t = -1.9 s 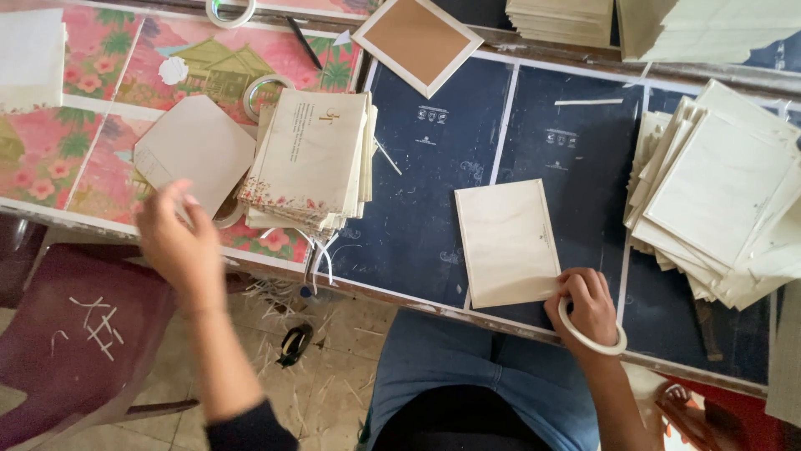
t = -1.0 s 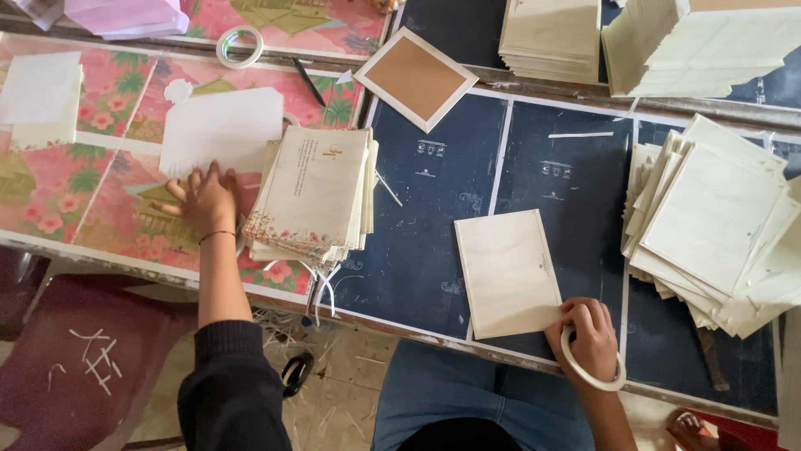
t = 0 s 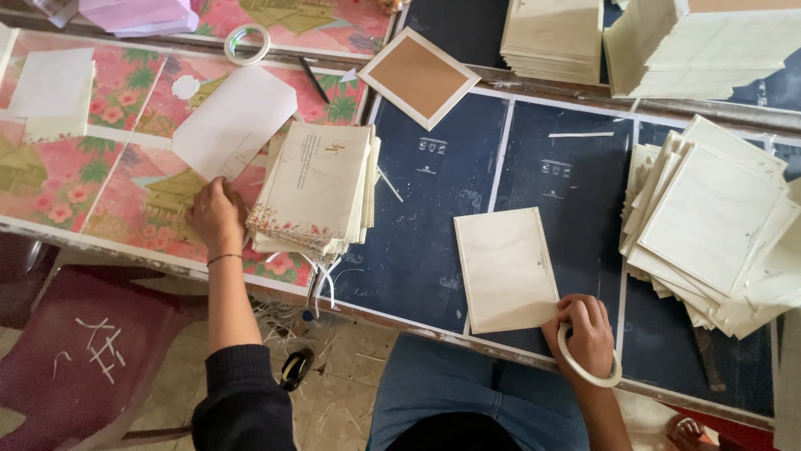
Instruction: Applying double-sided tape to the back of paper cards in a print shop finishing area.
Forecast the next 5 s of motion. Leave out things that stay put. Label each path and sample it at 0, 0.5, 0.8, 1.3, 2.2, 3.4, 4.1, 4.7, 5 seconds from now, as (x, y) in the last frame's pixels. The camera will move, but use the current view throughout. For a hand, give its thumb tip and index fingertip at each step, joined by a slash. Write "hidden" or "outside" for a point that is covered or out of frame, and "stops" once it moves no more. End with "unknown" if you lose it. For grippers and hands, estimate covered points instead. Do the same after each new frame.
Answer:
white double-sided tape roll: (588, 353) (589, 354) (589, 354) (589, 351) (590, 351) (603, 377) (612, 373) (611, 408) (589, 402)
left hand: (228, 187)/(227, 181) (220, 189)/(220, 177) (223, 190)/(222, 172) (226, 185)/(230, 174) (229, 186)/(229, 174) (508, 337)/(515, 318) (542, 328)/(548, 295) (545, 329)/(544, 295) (504, 298)/(521, 272)
right hand: (560, 316)/(564, 322) (558, 313)/(564, 322) (557, 312)/(564, 322) (560, 313)/(563, 322) (559, 312)/(565, 321) (556, 333)/(558, 333) (564, 332)/(560, 324) (569, 352)/(572, 355) (541, 350)/(542, 347)

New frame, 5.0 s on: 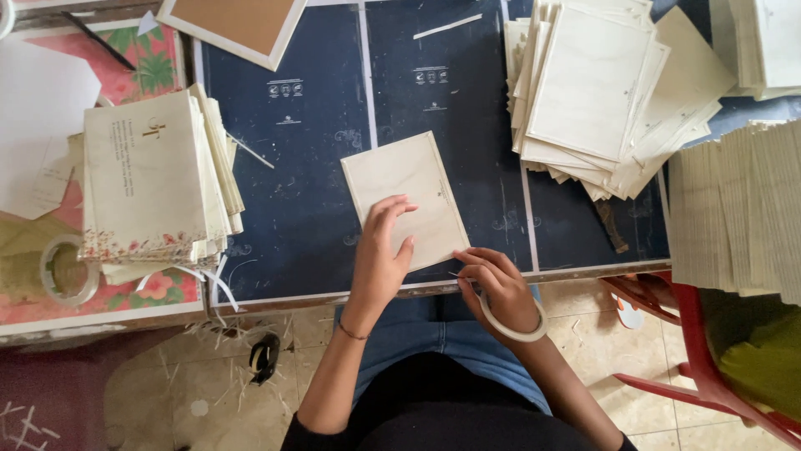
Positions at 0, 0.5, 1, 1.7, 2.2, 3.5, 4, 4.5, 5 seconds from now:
white double-sided tape roll: (513, 313) (457, 337) (509, 322) (554, 311) (653, 221) (547, 301) (529, 284) (523, 304) (508, 309)
cream paper card: (405, 204) (408, 206) (407, 208) (460, 253) (614, 105) (615, 119) stops
cream paper card: (144, 177) (144, 177) (144, 177) (144, 177) (152, 189) (461, 237) (452, 228) stops
left hand: (411, 239)/(418, 208) (386, 275)/(389, 259) (385, 275)/(387, 254) (435, 326)/(452, 313) (226, 223)/(194, 197) (402, 231)/(409, 212) (419, 274)/(422, 244) (396, 273)/(397, 261) (406, 280)/(406, 265)
right hand: (460, 279)/(459, 276) (397, 319)/(400, 306) (462, 285)/(464, 274) (517, 275)/(542, 262) (656, 158)/(691, 164) (503, 260)/(502, 252) (486, 252)/(486, 243) (470, 270)/(467, 267) (453, 281)/(451, 277)

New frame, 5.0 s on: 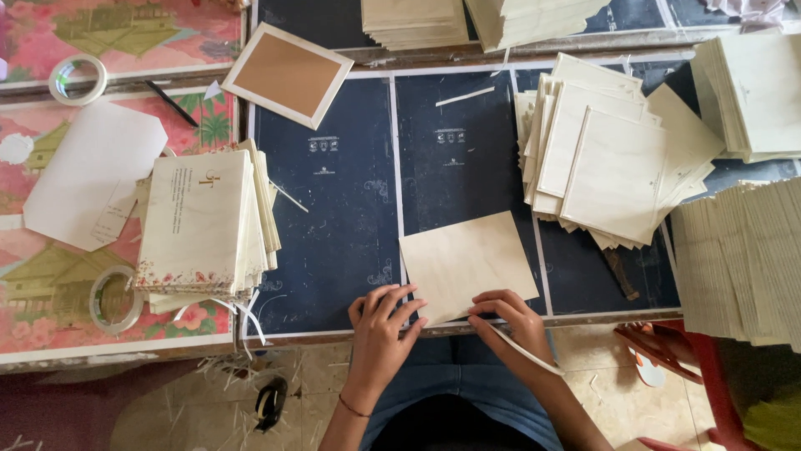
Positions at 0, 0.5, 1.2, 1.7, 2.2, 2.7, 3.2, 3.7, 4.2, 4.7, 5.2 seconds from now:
white double-sided tape roll: (523, 347) (497, 343) (497, 342) (594, 314) (579, 315) (493, 347) (501, 356) (499, 331) (504, 317) (555, 277) (544, 298)
cream paper card: (469, 268) (469, 267) (469, 267) (468, 265) (470, 265) (438, 253) (434, 252) (435, 254) (436, 253) (435, 253) (453, 246)
left hand: (425, 317)/(425, 303) (421, 316)/(424, 302) (430, 321)/(423, 302) (431, 322)/(424, 303) (431, 314)/(423, 300) (439, 304)/(428, 293) (438, 322)/(419, 298) (440, 327)/(420, 299) (445, 327)/(418, 298) (445, 319)/(420, 300) (425, 304)/(405, 283)
right hand: (470, 318)/(468, 315) (445, 325)/(449, 322) (440, 323)/(442, 320) (542, 287)/(550, 286) (538, 291)/(545, 292) (450, 325)/(453, 321) (454, 329)/(449, 317) (453, 316)/(459, 313) (455, 312)/(462, 303) (506, 269)/(512, 269) (507, 293)/(512, 291)

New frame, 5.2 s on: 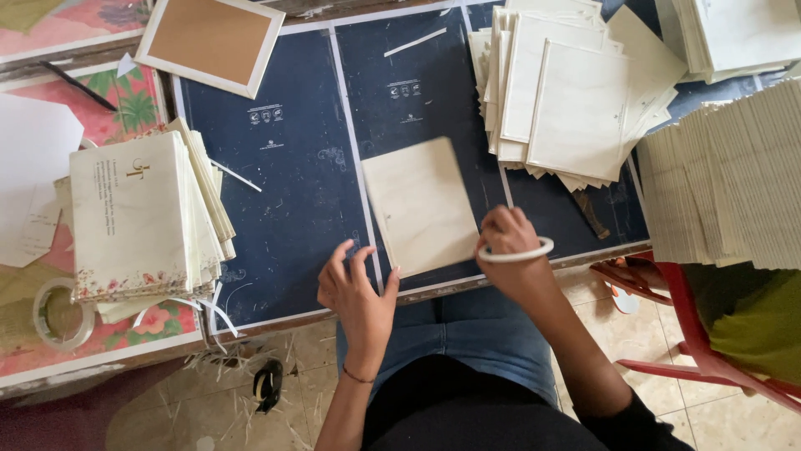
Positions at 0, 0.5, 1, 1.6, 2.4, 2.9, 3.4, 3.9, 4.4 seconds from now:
white double-sided tape roll: (516, 249) (447, 296) (471, 292) (476, 269) (529, 202) (473, 282) (477, 298) (471, 273) (499, 236)
cream paper card: (419, 208) (421, 215) (418, 216) (420, 214) (417, 215) (406, 219) (391, 213) stops
left hand: (397, 272)/(372, 254) (402, 279)/(391, 270) (410, 289)/(390, 269) (415, 287)/(388, 268) (417, 289)/(390, 269) (420, 270)/(392, 252) (412, 281)/(388, 267) (415, 285)/(389, 267) (419, 281)/(389, 268)
right hand: (479, 249)/(484, 246) (409, 293)/(410, 286) (420, 279)/(427, 277) (426, 270)/(433, 262) (488, 198)/(495, 196) (436, 286)/(443, 283) (428, 286)/(425, 273) (427, 273)/(433, 268) (454, 241)/(456, 233)

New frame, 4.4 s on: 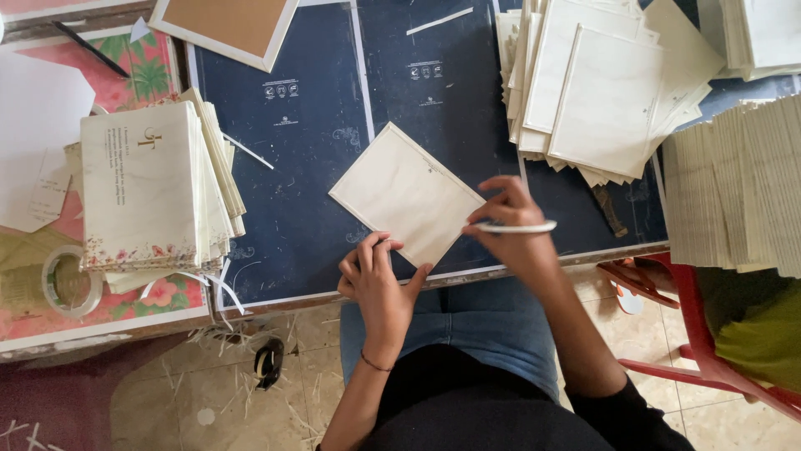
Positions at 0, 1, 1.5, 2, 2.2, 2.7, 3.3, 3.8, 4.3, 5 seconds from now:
white double-sided tape roll: (516, 227) (495, 251) (507, 272) (519, 304) (522, 305) (686, 173) (605, 240) (484, 279) (473, 277) (574, 228)
cream paper card: (407, 198) (384, 211) (381, 216) (383, 221) (428, 260) (616, 84) (605, 92) stops
cream paper card: (138, 185) (138, 185) (138, 185) (138, 185) (138, 185) (138, 185) (414, 210) (440, 215) stops
left hand: (430, 268)/(401, 253) (424, 265)/(397, 243) (443, 260)/(420, 233) (449, 260)/(427, 226) (486, 352)/(464, 281) (215, 209)/(145, 193) (380, 233)/(370, 243) (403, 260)/(395, 258) (416, 280)/(401, 268) (417, 282)/(403, 270)
right hand: (469, 229)/(471, 221) (456, 253)/(460, 250) (460, 256)/(462, 253) (473, 289)/(479, 272) (475, 293)/(487, 271) (640, 137)/(683, 114) (561, 196)/(564, 194) (435, 280)/(441, 273) (427, 283)/(432, 277) (522, 216)/(531, 213)

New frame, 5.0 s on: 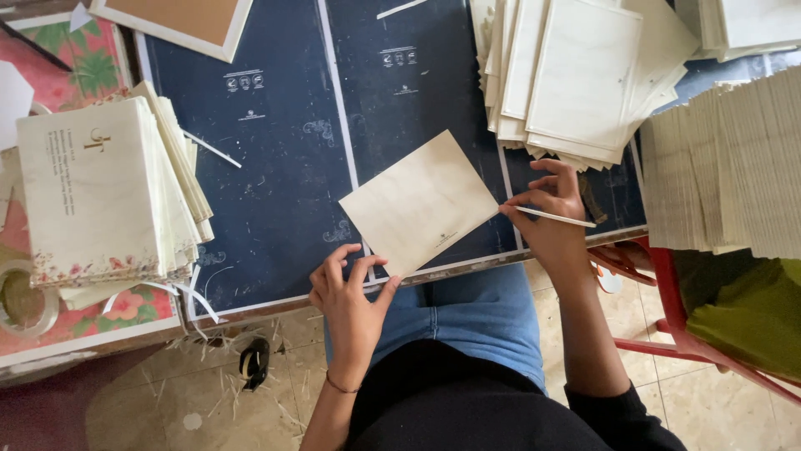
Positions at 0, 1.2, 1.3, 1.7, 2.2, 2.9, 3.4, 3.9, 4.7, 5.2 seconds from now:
white double-sided tape roll: (554, 217) (452, 293) (462, 295) (477, 285) (469, 271) (519, 212) (488, 267) (446, 288) (447, 254) (540, 180)
cream paper card: (421, 205) (397, 200) (397, 200) (396, 200) (397, 201) (395, 200) (427, 200) (407, 194) stops
left hand: (399, 279)/(383, 267) (399, 254)/(383, 254) (402, 263)/(383, 254) (411, 282)/(381, 254) (420, 281)/(383, 250) (419, 277)/(385, 251) (388, 253)/(353, 229) (390, 265)/(376, 248) (402, 264)/(375, 249) (404, 272)/(371, 249)
right hand: (503, 207)/(511, 203) (403, 291)/(398, 255) (406, 304)/(402, 261) (424, 272)/(430, 267) (422, 267)/(431, 263) (473, 210)/(481, 205) (455, 275)/(457, 275) (391, 299)/(387, 267) (409, 259)/(414, 258) (491, 182)/(496, 176)

